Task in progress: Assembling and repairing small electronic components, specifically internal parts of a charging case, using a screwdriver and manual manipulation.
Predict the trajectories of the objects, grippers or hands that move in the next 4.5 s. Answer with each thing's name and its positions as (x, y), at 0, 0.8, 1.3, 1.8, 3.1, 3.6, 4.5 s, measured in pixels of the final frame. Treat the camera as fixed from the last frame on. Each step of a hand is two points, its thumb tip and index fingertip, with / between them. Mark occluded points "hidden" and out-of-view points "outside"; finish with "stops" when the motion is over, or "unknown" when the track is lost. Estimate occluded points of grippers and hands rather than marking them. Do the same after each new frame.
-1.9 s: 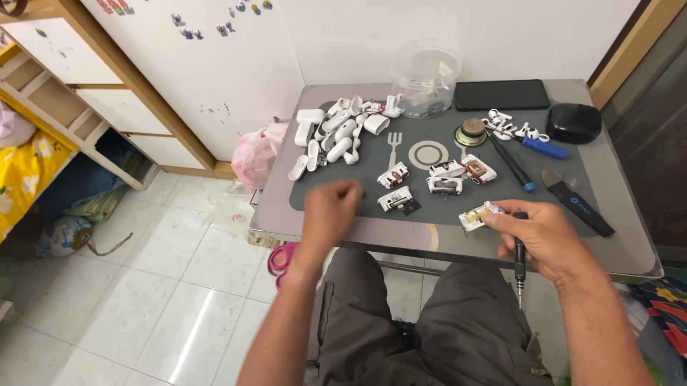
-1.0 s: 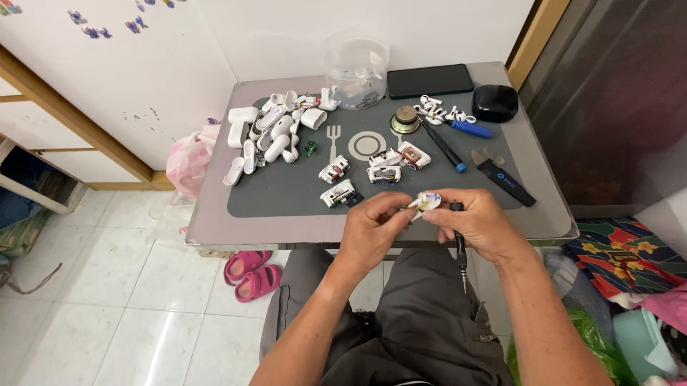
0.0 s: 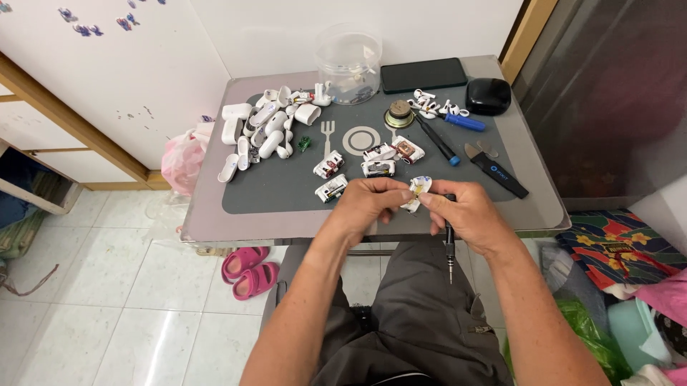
black precision screwdriver: (450, 238) (452, 238) (456, 238) (452, 238) (456, 238) (450, 236) (444, 182)
white charging case insert with yellow tape: (416, 193) (415, 197) (422, 190) (423, 187) (416, 183) (301, 122) (301, 130)
left hand: (409, 198)/(410, 190) (398, 198)/(394, 172) (423, 204)/(418, 189) (414, 199)/(411, 186) (407, 197)/(407, 184) (302, 126)/(297, 114) (339, 202)/(337, 181)
right hand: (422, 196)/(416, 186) (419, 199)/(413, 191) (430, 192)/(423, 183) (429, 192)/(425, 173) (431, 194)/(426, 175) (428, 192)/(429, 170) (456, 175)/(461, 151)

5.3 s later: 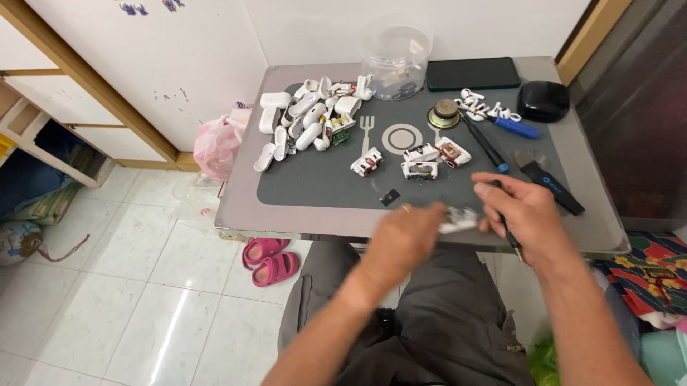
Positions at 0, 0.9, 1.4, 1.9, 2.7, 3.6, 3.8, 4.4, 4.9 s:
black precision screwdriver: (509, 231) (496, 230) (502, 206) (528, 187) (519, 204) (501, 187) (496, 173) (491, 177) (483, 174)
white charging case insert with green circuit board: (455, 220) (472, 216) (457, 200) (451, 206) (453, 210) stops
left hand: (433, 213)/(440, 208) (466, 206)/(473, 192) (450, 212)/(455, 189) (449, 215)/(447, 198) (448, 217)/(452, 205) (450, 222)/(450, 207) (450, 222)/(449, 206) (449, 226)/(441, 208) (450, 224)/(441, 208)
right hand: (480, 186)/(474, 177) (490, 179)/(488, 171) (513, 165)/(501, 161) (552, 162)/(552, 161) (535, 191)/(536, 179) (484, 173)/(495, 182) (479, 168)/(470, 160) (477, 175)/(470, 162) (476, 173)/(450, 141)

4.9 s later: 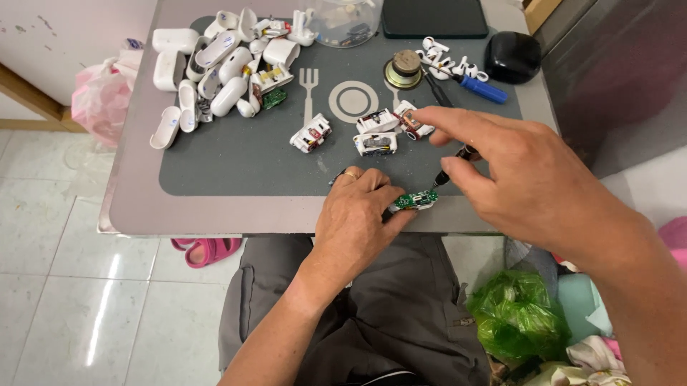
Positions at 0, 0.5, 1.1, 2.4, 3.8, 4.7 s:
right hand: (452, 159)/(420, 114) (450, 157)/(429, 121) (458, 167)/(421, 127) (449, 166)/(418, 129) (452, 166)/(428, 134) (456, 169)/(424, 128)

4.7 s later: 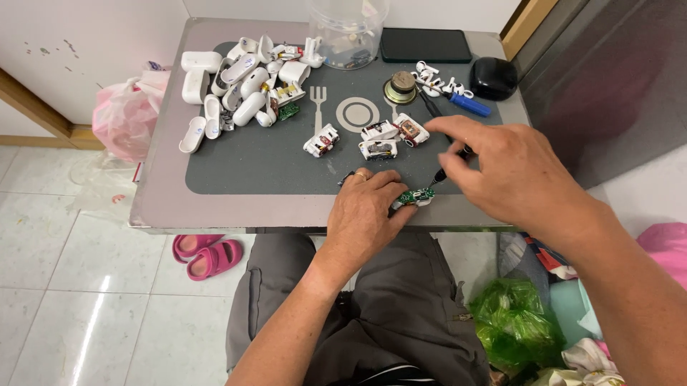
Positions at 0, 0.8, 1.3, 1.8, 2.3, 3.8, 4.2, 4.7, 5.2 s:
black precision screwdriver: (456, 160) (460, 160) (459, 163) (462, 162) (465, 166) (480, 174) stops
left hand: (414, 205)/(406, 190) (413, 204)/(406, 189) (414, 204)/(407, 189) (429, 198)/(422, 182) (431, 186)/(431, 185) (423, 174)/(420, 182) (418, 172)/(420, 171) (440, 169)/(438, 175) (400, 76)/(398, 86)
right hand: (450, 160)/(423, 128) (447, 162)/(435, 123) (454, 164)/(428, 118) (458, 167)/(433, 117) (470, 158)/(455, 124) (504, 166)/(502, 166) (505, 166)/(502, 166) (507, 164)/(503, 164) (503, 171)/(502, 163)

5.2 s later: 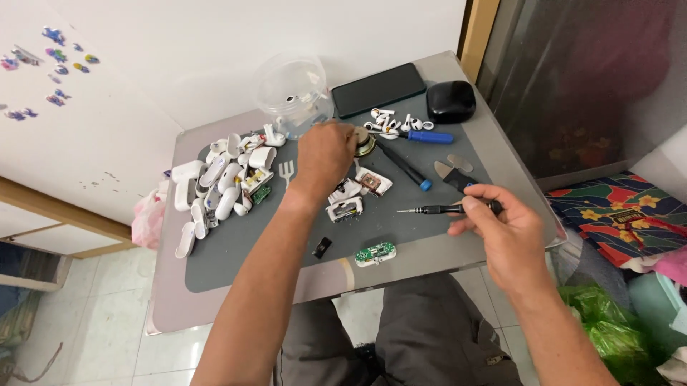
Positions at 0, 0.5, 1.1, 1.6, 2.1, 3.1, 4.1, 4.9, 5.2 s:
black precision screwdriver: (451, 209) (440, 230) (378, 248) (376, 252) (367, 248) (349, 238) (336, 244) stops
white charging case insert with green circuit board: (375, 254) (375, 254) (364, 257) stops
left hand: (349, 134)/(350, 144) (362, 266)/(346, 240) (365, 265)/(358, 248) (363, 266)/(356, 252) (366, 267)/(357, 251) (363, 269)/(357, 254) (359, 269)/(358, 261) stops
right hand: (472, 203)/(471, 192) (455, 207)/(451, 193) (385, 226)/(381, 211) (384, 228)/(378, 214) (360, 224)/(353, 218) (339, 241)/(324, 222) (325, 230)/(312, 226) (319, 231)/(307, 227) (318, 227)/(306, 216)

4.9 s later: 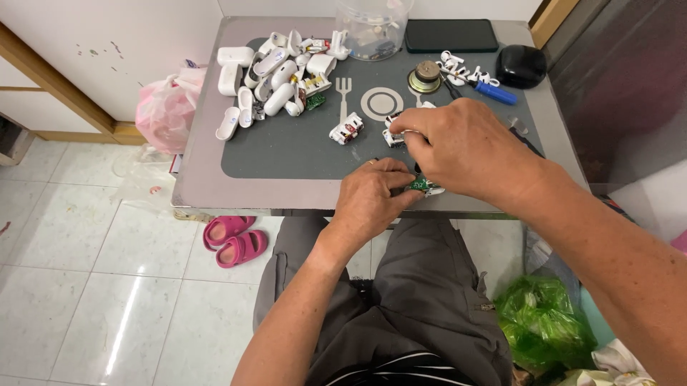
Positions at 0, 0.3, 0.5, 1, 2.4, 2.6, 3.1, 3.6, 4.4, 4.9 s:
black precision screwdriver: (420, 157) (419, 157) (419, 152) (423, 158) (435, 146) (435, 148) (441, 153) (463, 141) (514, 168) (515, 162)
left hand: (418, 192)/(416, 185) (418, 191)/(417, 186) (418, 191)/(419, 185) (419, 193)/(416, 183) (418, 192)/(414, 182) (419, 192)/(414, 181) (417, 190)/(416, 173) (412, 176)/(417, 172) (434, 65)/(434, 65) (411, 72)/(410, 85)
right hand: (415, 135)/(395, 133) (412, 132)/(393, 123) (424, 146)/(383, 119) (412, 135)/(396, 123) (427, 150)/(407, 122) (429, 154)/(404, 122) (435, 150)/(417, 130) (464, 131)/(451, 109) (533, 151)/(531, 140) (534, 150)/(540, 136)

